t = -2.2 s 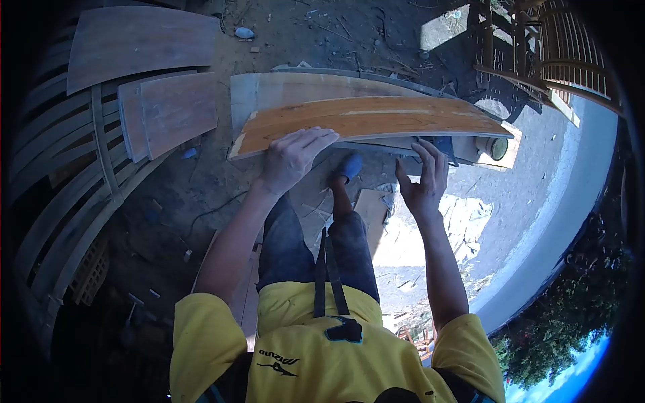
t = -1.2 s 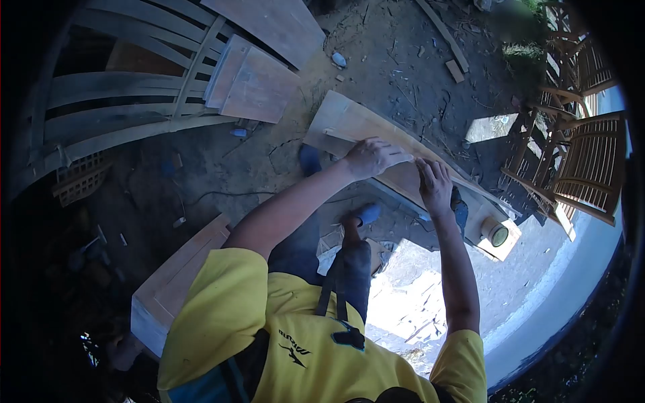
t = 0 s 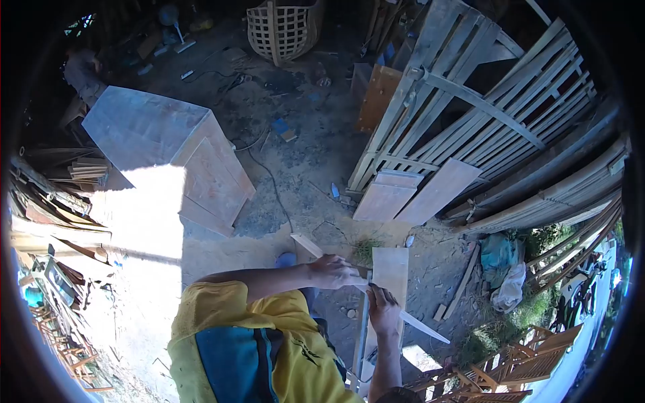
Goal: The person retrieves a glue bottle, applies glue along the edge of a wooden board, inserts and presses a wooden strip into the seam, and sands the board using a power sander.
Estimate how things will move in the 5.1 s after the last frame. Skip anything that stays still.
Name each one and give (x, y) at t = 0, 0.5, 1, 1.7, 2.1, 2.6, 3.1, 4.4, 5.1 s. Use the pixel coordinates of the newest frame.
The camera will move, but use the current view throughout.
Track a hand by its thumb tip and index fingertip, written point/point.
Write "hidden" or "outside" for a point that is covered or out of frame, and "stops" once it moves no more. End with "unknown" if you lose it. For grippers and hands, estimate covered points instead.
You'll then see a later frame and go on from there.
long brown wooden board: (371, 289) (306, 209) (293, 132) (276, 61) (234, 38) (180, 62) (160, 82) (162, 70) hidden
left hand: (344, 282)/(362, 280) (281, 193)/(300, 194) (292, 126)/(289, 121) (278, 65)/(277, 69) (230, 36)/(228, 38) (151, 69)/(153, 73) (171, 60)/(170, 67) (252, 73)/(250, 80) outside
right hand: (371, 293)/(373, 284) (313, 229)/(318, 229) (299, 162)/(302, 163) (287, 85)/(289, 77) (267, 60)/(274, 48) (284, 38)/(289, 36) (271, 34)/(275, 36) (324, 70)/(331, 77) (363, 51)/(367, 56)

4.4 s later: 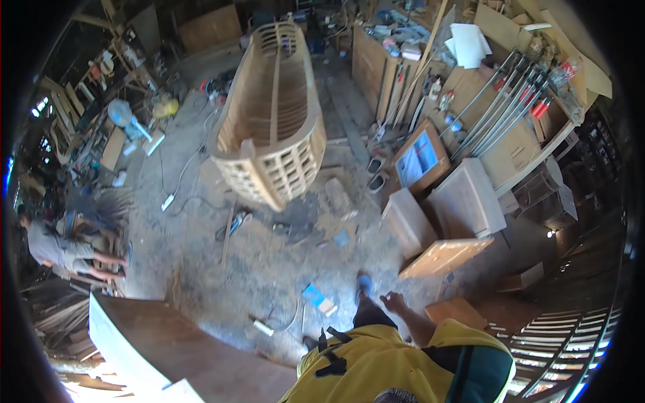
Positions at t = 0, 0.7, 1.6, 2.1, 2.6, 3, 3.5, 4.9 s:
left hand: (283, 333)/(283, 336) (366, 159)/(367, 157) (424, 28)/(430, 38) (342, 101)/(341, 102) (327, 109)/(326, 104) (322, 86)/(321, 85) (309, 48)/(309, 47) (314, 31)/(314, 32)
right hand: (377, 297)/(385, 297) (419, 224)/(424, 227) (422, 140)/(425, 145) (418, 176)/(420, 184) (422, 149)/(422, 154) (407, 116)/(406, 117) (362, 80)/(365, 80) outside

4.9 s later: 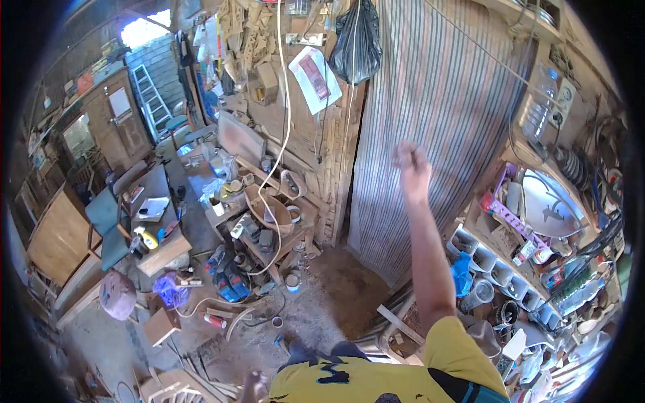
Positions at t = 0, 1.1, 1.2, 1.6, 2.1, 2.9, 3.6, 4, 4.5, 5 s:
small white glue bottle: hidden hidden hidden hidden hidden hidden hidden (388, 85) (302, 270) (358, 346)
black plastic bag: (356, 45) (351, 49) (351, 49) (353, 42) (352, 44) (353, 50) (360, 58) stops
left hand: (261, 366)/(264, 368) (332, 89)/(334, 87) (344, 77)/(344, 78) (358, 73)/(352, 67) (340, 63)/(344, 65) (336, 63)/(342, 65) (338, 66)/(337, 66) (328, 133)/(314, 110) (303, 279)/(313, 271) (353, 355)/(358, 353)
right hand: (403, 146)/(398, 144) (360, 28)/(364, 27) (359, 38)/(359, 32) (378, 14)/(382, 13) (363, 18)/(362, 21) (377, 39)/(373, 41) (388, 30)/(388, 30) (397, 76)/(400, 75) (315, 274)/(319, 281) (362, 357)/(358, 361)

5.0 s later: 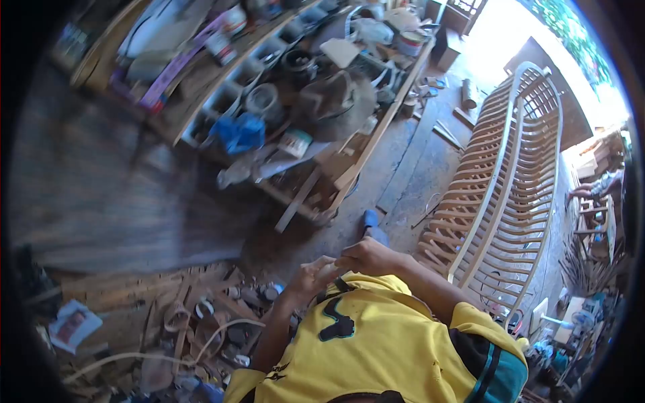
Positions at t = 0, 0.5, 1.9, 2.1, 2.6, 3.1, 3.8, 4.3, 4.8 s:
small white glue bottle: (328, 267) (437, 148) (505, 52) (506, 47) (512, 26) (509, 19) (498, 8) (506, 7) (532, 30)
left hand: (339, 273)/(336, 262) (443, 150)/(440, 158) (508, 52)/(505, 54) (508, 48)/(506, 49) (513, 25)/(511, 28) (511, 19)/(510, 21) (499, 8)/(499, 10) (508, 9)/(508, 10) (533, 32)/(533, 32)
right hand: (340, 265)/(346, 264) (452, 148)/(453, 152) (510, 54)/(510, 58) (510, 47)/(509, 51) (518, 33)/(517, 34) (520, 32)/(519, 32) (521, 10)/(520, 11) outside (542, 32)/(539, 31)

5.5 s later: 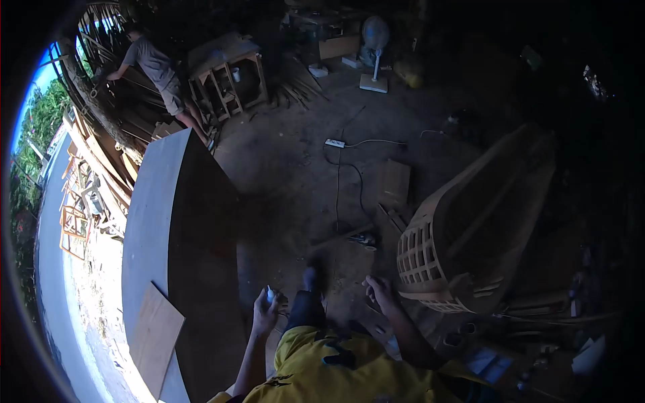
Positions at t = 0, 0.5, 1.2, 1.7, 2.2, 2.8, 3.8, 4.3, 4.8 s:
small white glue bottle: (270, 295) (306, 188) (344, 208) (455, 323) (490, 330) (522, 302) (564, 268) (575, 235) (573, 229)
left hand: (278, 295)/(279, 293) (313, 189)/(312, 191) (352, 216)/(350, 217) (454, 334)/(454, 331) (492, 338)/(488, 337) (523, 308)/(523, 305) (564, 272)/(563, 271) (576, 240)/(574, 240) (574, 233)/(572, 233)
right hand: (368, 275)/(364, 285) (389, 269)/(381, 277) (378, 316)/(373, 315) (413, 376)/(407, 373) (454, 394)/(446, 393) (482, 377)/(478, 377) (572, 298)/(570, 300) (583, 275)/(580, 277) (580, 296)/(579, 299)

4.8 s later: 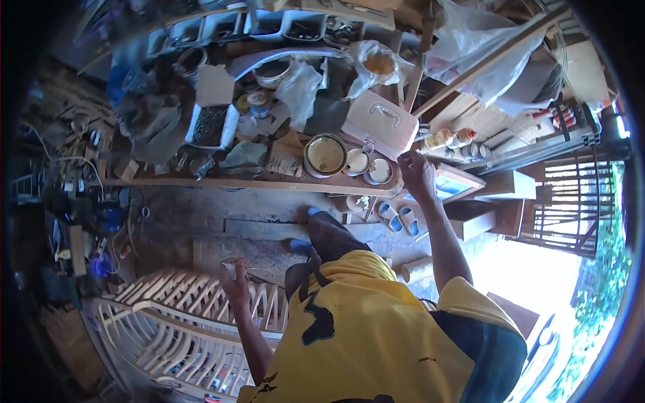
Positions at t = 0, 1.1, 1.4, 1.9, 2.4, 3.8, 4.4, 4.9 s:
small white glue bottle: (231, 269) (261, 218) (267, 223) (274, 213) (266, 219) (268, 213) (277, 224) (273, 233)
red and white tin can: (326, 155) (325, 159) (327, 158) (316, 155) (312, 158) (245, 125) stops
dark sandpaper sheet: (329, 116) (329, 116) (329, 116) (329, 116) (329, 116) (318, 131) (318, 131) (315, 135)
left hand: (238, 262)/(237, 260) (273, 214)/(270, 215) (276, 218)/(274, 219) (285, 207)/(282, 208) (276, 213)/(274, 214) (280, 207)/(276, 208) (286, 218)/(282, 218) (283, 226)/(281, 227)
right hand: (400, 158)/(405, 159) (348, 147)/(349, 146) (351, 146)/(353, 147) (319, 163)/(315, 125) (324, 174)/(314, 125) (335, 145)/(338, 147) (335, 146)/(336, 144) (336, 151)/(333, 141)

